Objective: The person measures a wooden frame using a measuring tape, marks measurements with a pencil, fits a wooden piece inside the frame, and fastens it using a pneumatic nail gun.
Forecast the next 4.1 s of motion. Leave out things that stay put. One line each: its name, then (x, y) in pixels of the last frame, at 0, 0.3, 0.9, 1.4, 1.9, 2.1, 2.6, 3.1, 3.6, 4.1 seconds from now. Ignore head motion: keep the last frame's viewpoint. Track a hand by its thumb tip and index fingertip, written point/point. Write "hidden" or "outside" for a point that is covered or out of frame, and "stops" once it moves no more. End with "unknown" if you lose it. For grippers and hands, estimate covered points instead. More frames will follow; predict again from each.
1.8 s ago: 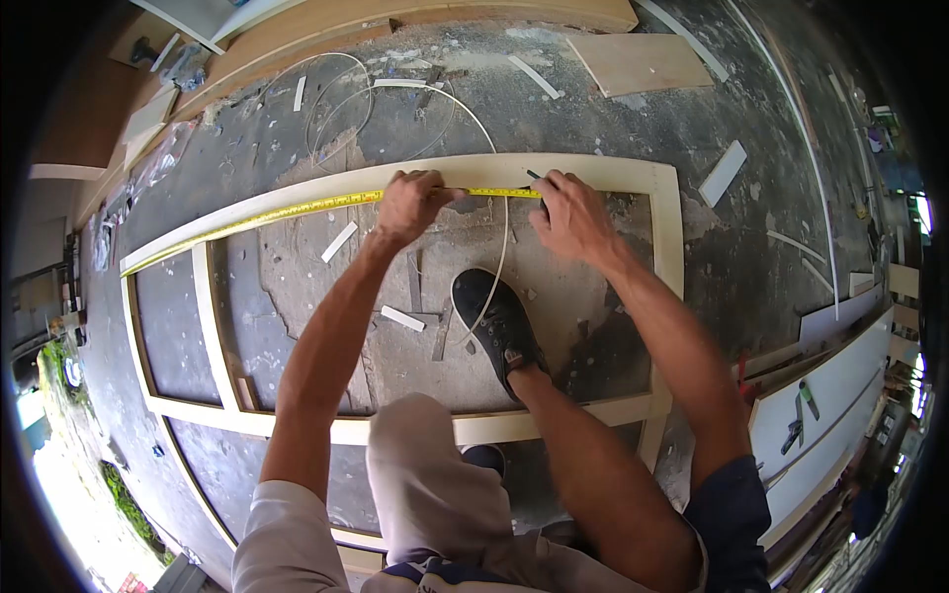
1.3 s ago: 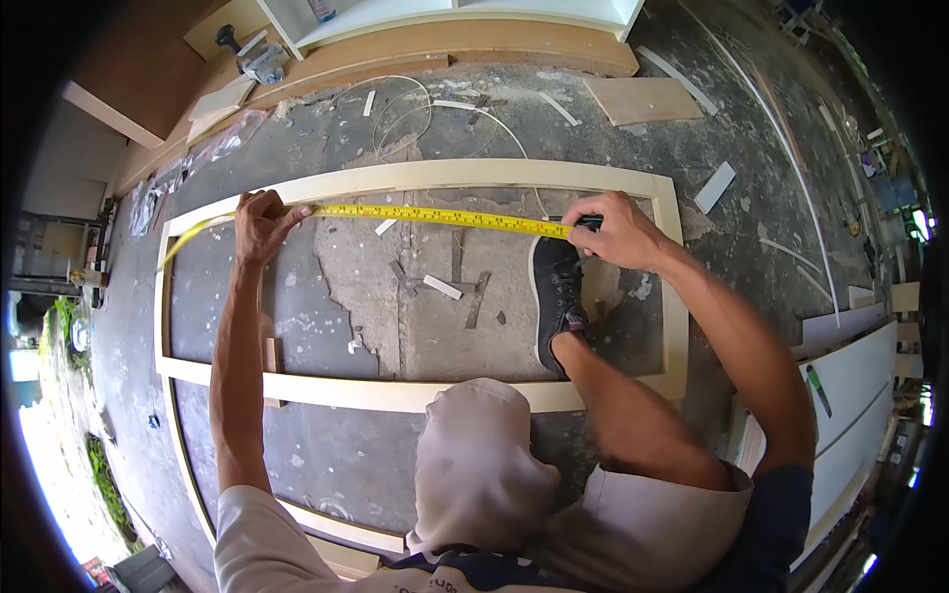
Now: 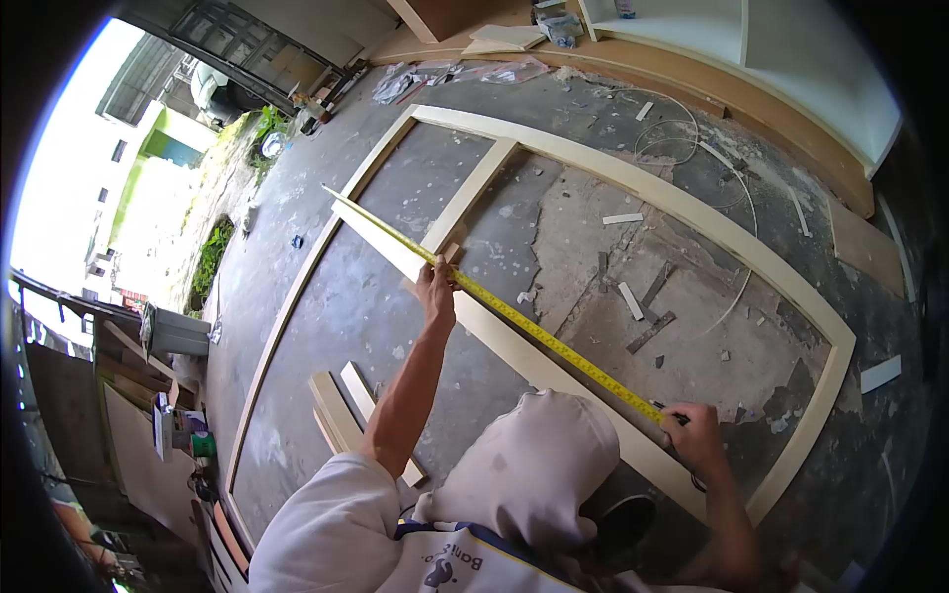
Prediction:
black tape measure with yellow blade: (678, 424) (614, 409) (605, 402) (603, 402) (697, 490) (713, 499) (714, 488) (672, 474) (660, 459) (662, 457)
dark pencil: hidden hidden hidden hidden hidden hidden hidden (671, 483) (662, 472) (652, 473)
left hand: (440, 254)/(443, 259) (430, 263)/(439, 268) (436, 267)/(443, 276) (436, 268)/(442, 278) (442, 273)/(437, 276) (469, 280)/(450, 274) (633, 430)/(642, 424) (640, 434)/(645, 430) stops
right hand: (668, 419)/(666, 419) (600, 405)/(602, 403) (593, 400)/(598, 399) (591, 402)/(598, 399) (693, 485)/(700, 471) (708, 497)/(718, 483) (701, 498)/(713, 482) (672, 475)/(686, 455) (655, 462)/(663, 453) (647, 465)/(652, 456)

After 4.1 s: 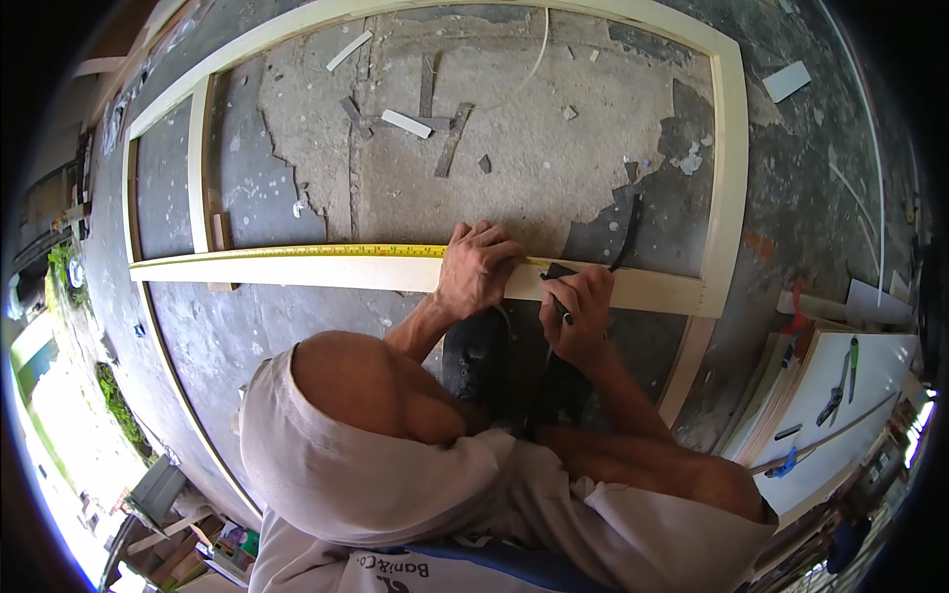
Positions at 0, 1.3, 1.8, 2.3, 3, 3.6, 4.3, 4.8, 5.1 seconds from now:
black tape measure with yellow blade: (560, 276) (627, 291) (622, 291) (623, 292) (624, 292) (629, 294) (546, 280) (587, 297) (596, 292)
dark pencil: (559, 304) (568, 311) (564, 306) (564, 305) (563, 305) (570, 273) (550, 289) (584, 306) (599, 307)
left hand: (514, 264)/(520, 256) (526, 261)/(538, 255) (526, 262)/(537, 255) (526, 263)/(538, 255) (526, 264)/(538, 256) (522, 264)/(528, 256) (340, 258)/(313, 258) (424, 224)/(404, 221) (563, 261)/(571, 247)

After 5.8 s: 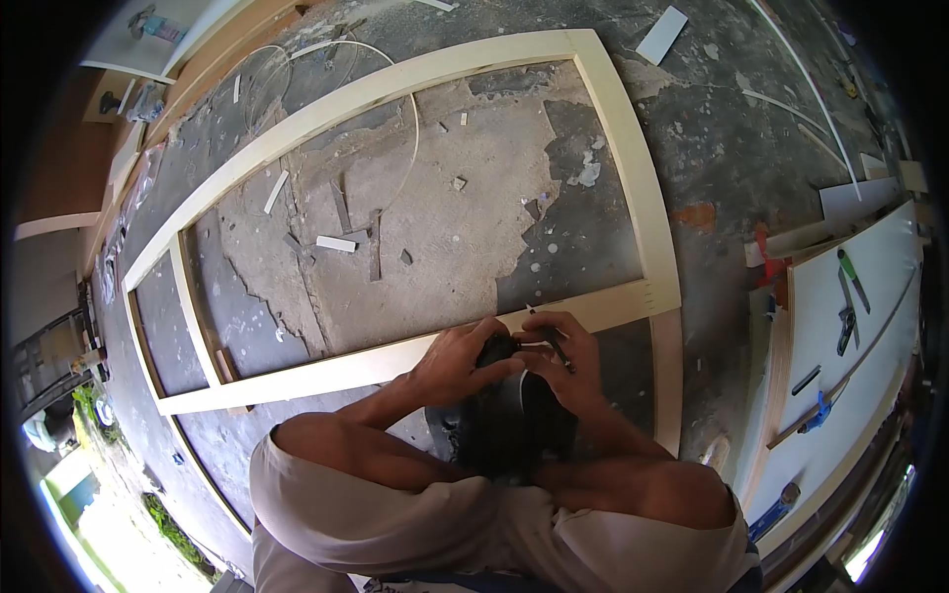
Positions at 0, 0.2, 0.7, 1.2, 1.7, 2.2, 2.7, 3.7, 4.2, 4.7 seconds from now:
black tape measure with yellow blade: (497, 353) (477, 365) (380, 354) stops
dark pencil: (555, 342) (582, 357) (704, 293) (690, 299) (689, 296) (686, 300) (685, 298) (532, 326) stops
left hand: (518, 372)/(505, 337) (493, 376)/(474, 353) (393, 351)/(388, 352) (384, 356)/(382, 360) stops
right hand: (522, 352)/(532, 325) (551, 356)/(561, 329) (686, 280)/(698, 272) (677, 282)/(689, 274) (677, 281)/(688, 272) (677, 283)/(688, 274) (676, 280)/(687, 270) (508, 328)/(500, 319) stops

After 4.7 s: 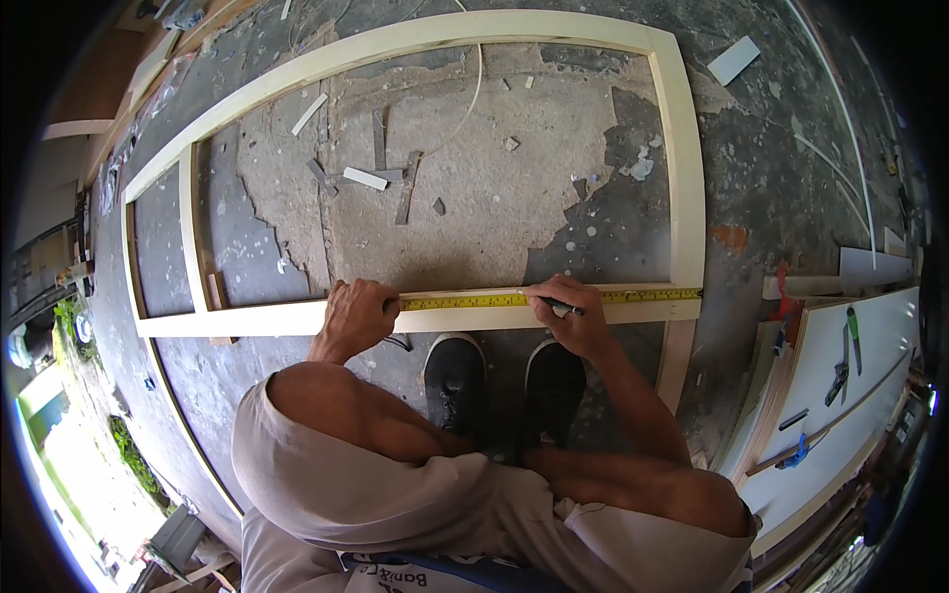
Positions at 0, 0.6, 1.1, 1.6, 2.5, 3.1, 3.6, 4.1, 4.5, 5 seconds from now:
black tape measure with yellow blade: (387, 304) (369, 285) (355, 78) (291, 4) (366, 44) stops
dark pencil: (562, 305) (666, 280) (750, 181) (757, 92) (693, 65) (555, 2) (535, 15) stops
left hand: (396, 305)/(392, 303) (388, 283)/(386, 283) (376, 78)/(369, 83) outside/(315, 8) (382, 44)/(375, 44) (381, 50)/(376, 51) stops
right hand: (536, 302)/(530, 292) (661, 266)/(656, 247) (745, 155)/(743, 145) (749, 66)/(742, 63) (679, 55)/(684, 51) (517, 4)/(513, 10) (503, 21)/(504, 25) stops

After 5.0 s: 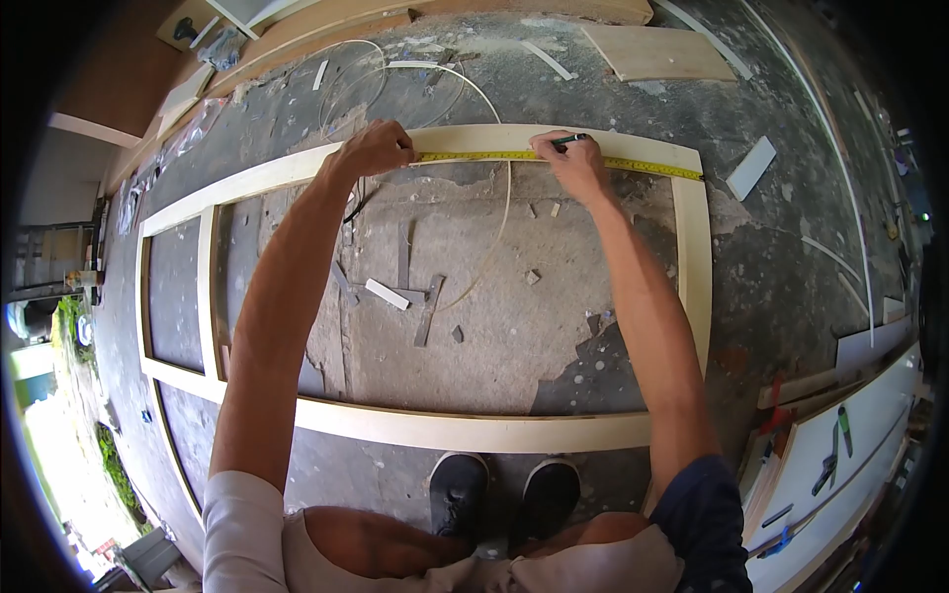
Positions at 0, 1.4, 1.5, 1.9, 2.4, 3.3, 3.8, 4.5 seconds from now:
black tape measure with yellow blade: (397, 151) (424, 314) (444, 314) (415, 367) outside outside (330, 591) (342, 573)
dark pencil: (566, 139) (695, 386) (689, 391) (676, 528) hidden hidden hidden hidden
left hand: (413, 157)/(406, 156) (471, 306)/(450, 319) (478, 321)/(461, 328) (452, 371)/(422, 358) outside outside (330, 590)/(341, 591) (339, 550)/(345, 557)
right hand: (537, 141)/(537, 143) (695, 390)/(690, 375) (687, 399)/(682, 385) (667, 540)/(667, 529) unknown

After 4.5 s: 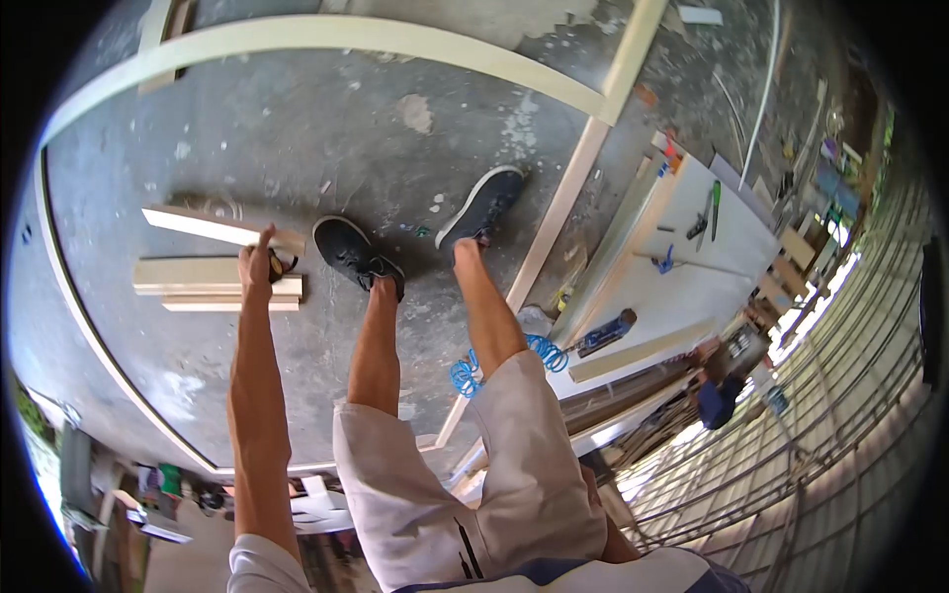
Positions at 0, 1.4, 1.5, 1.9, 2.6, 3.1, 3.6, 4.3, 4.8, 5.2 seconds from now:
black tape measure with yellow blade: (274, 265) (397, 34) (412, 11) outside outside outside outside outside outside outside
short pale wooden plank: (222, 230) outside outside (665, 61) (728, 5) (737, 28) (651, 48) outside outside outside
small white rectangular offcut: (700, 16) (700, 16) (700, 16) (700, 16) (706, 12) (711, 8) (608, 19) outside outside outside
left hand: (274, 227)/(276, 243) (442, 40)/(404, 26) (448, 13)/(418, 6) outside outside outside outside outside outside outside
right hand: (567, 463)/(569, 463) (427, 63)/(449, 44) (465, 65)/(484, 51) (599, 74)/(616, 93) (682, 6)/(694, 28) (696, 17)/(689, 22) (599, 63)/(603, 71) (518, 46)/(546, 54) (506, 44)/(534, 45) (507, 38)/(539, 43)

